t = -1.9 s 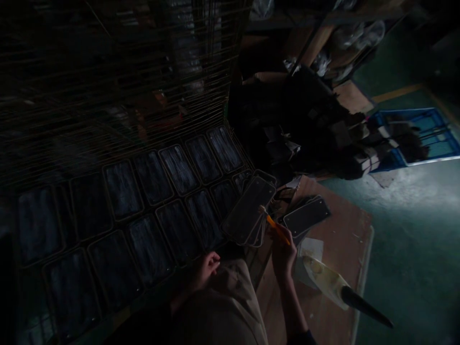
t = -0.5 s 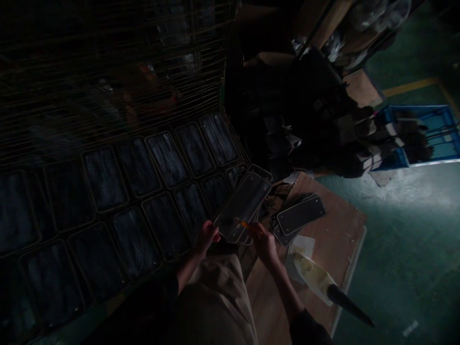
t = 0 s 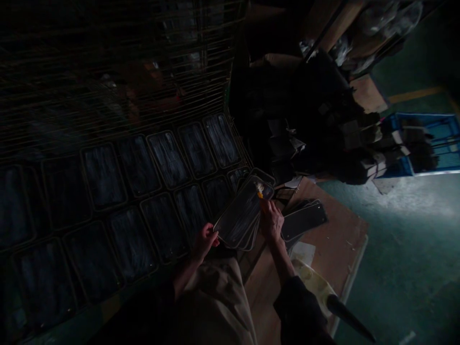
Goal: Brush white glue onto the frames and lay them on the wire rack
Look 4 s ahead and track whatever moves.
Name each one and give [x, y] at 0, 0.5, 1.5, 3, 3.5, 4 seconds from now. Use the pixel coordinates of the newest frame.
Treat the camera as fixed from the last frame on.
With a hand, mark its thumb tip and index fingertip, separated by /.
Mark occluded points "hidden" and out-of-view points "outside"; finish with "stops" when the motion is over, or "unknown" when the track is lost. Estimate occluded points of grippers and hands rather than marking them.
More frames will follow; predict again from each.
orange-handled glue brush: [262, 196] [259, 193] [253, 203] [246, 244] [259, 214] [257, 200]
right hand: [264, 210]/[259, 202] [262, 207]/[257, 201] [257, 215]/[254, 210] [253, 250]/[250, 244] [267, 221]/[263, 218] [262, 214]/[256, 208]

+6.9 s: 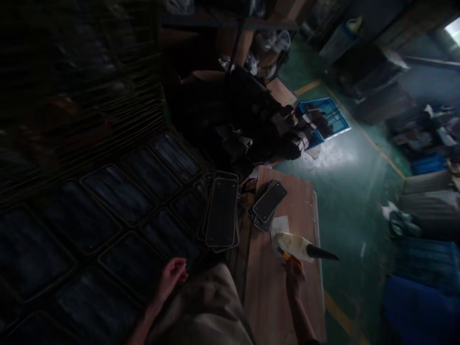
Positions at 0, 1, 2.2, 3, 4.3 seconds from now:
orange-handled glue brush: [287, 256] [293, 245] [297, 253] [244, 193] [230, 197]
left hand: [187, 263]/[183, 262] [217, 239]/[208, 243] [218, 239]/[210, 243] [214, 238]/[208, 242] [212, 238]/[207, 242]
right hand: [291, 259]/[291, 256] [292, 247]/[289, 242] [298, 248]/[296, 251] [249, 203]/[244, 196] [235, 203]/[230, 199]

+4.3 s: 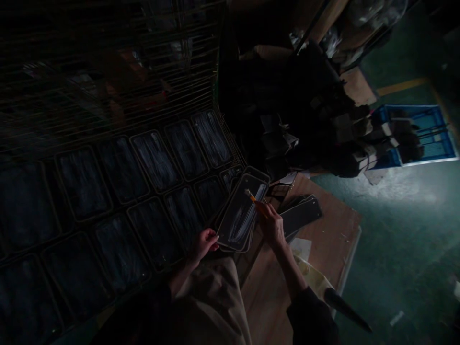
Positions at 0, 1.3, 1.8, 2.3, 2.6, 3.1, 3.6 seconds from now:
orange-handled glue brush: [255, 201] [260, 196] [248, 223] [245, 231] [233, 254] [257, 240] [247, 248]
right hand: [258, 211]/[254, 203] [265, 208]/[261, 200] [256, 230]/[250, 223] [251, 245]/[244, 237] [242, 271]/[234, 263] [262, 252]/[258, 244] [254, 258]/[252, 250]

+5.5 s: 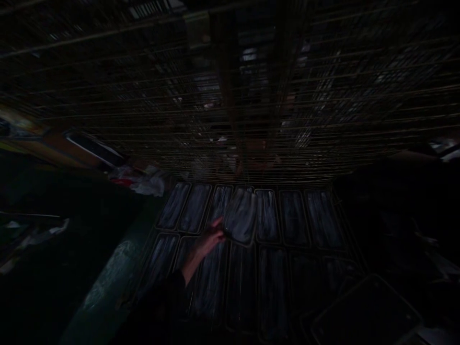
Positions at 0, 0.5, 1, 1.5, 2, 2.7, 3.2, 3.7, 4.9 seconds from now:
orange-handled glue brush: hidden hidden hidden [426, 339] outside outside [416, 328] [367, 336] [419, 338]
black rectangular frame panel: [241, 216] [218, 208] stops
black rectangular frame panel: [368, 314] [368, 314] [368, 314] [386, 337] [390, 339] [389, 340] [385, 338] [381, 334] [374, 330]
left hand: [224, 234]/[226, 219] [206, 223]/[203, 223] [260, 293]/[253, 288] [323, 335]/[315, 334] [328, 337]/[316, 335] [332, 342]/[317, 337] [330, 342]/[318, 336] [329, 340]/[317, 336] [324, 336]/[315, 333]

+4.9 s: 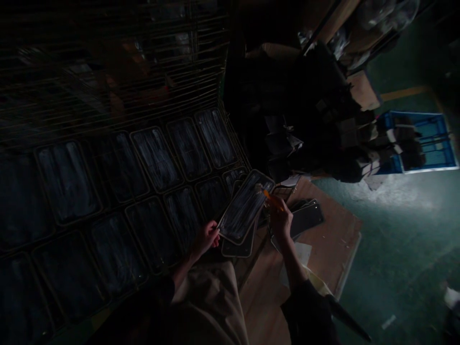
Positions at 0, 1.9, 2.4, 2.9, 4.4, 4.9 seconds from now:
orange-handled glue brush: [267, 195] hidden hidden hidden [308, 288] [314, 294]
black rectangular frame panel: [246, 206] [222, 204] [120, 166] [116, 171] stops
black rectangular frame panel: [239, 247] [239, 247] [239, 247] [239, 247] [277, 234] [276, 234]
left hand: [222, 229]/[219, 229] [175, 232]/[187, 214] [99, 201]/[95, 196] [120, 209]/[113, 213] [236, 252]/[223, 250] [234, 251]/[223, 250]

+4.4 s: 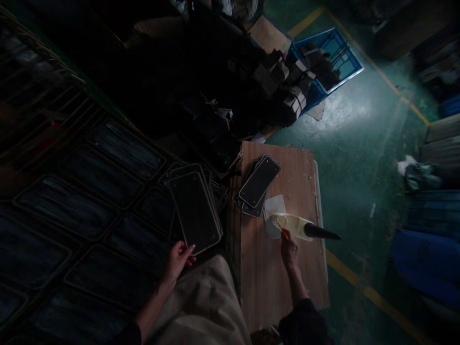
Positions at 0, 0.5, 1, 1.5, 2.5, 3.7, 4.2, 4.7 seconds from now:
orange-handled glue brush: [284, 231] [291, 232] hidden hidden [220, 198] [191, 251] [176, 188] [182, 250]
black rectangular frame panel: [195, 211] [195, 212] [195, 211] [194, 212] [186, 213] [178, 213] stops
left hand: [197, 245]/[187, 251] [196, 245]/[186, 251] [195, 245]/[187, 250] [194, 246]/[189, 247] [186, 243]/[181, 247] [183, 244]/[181, 249] stops
right hand: [283, 235]/[282, 231] [291, 228]/[291, 229] unknown

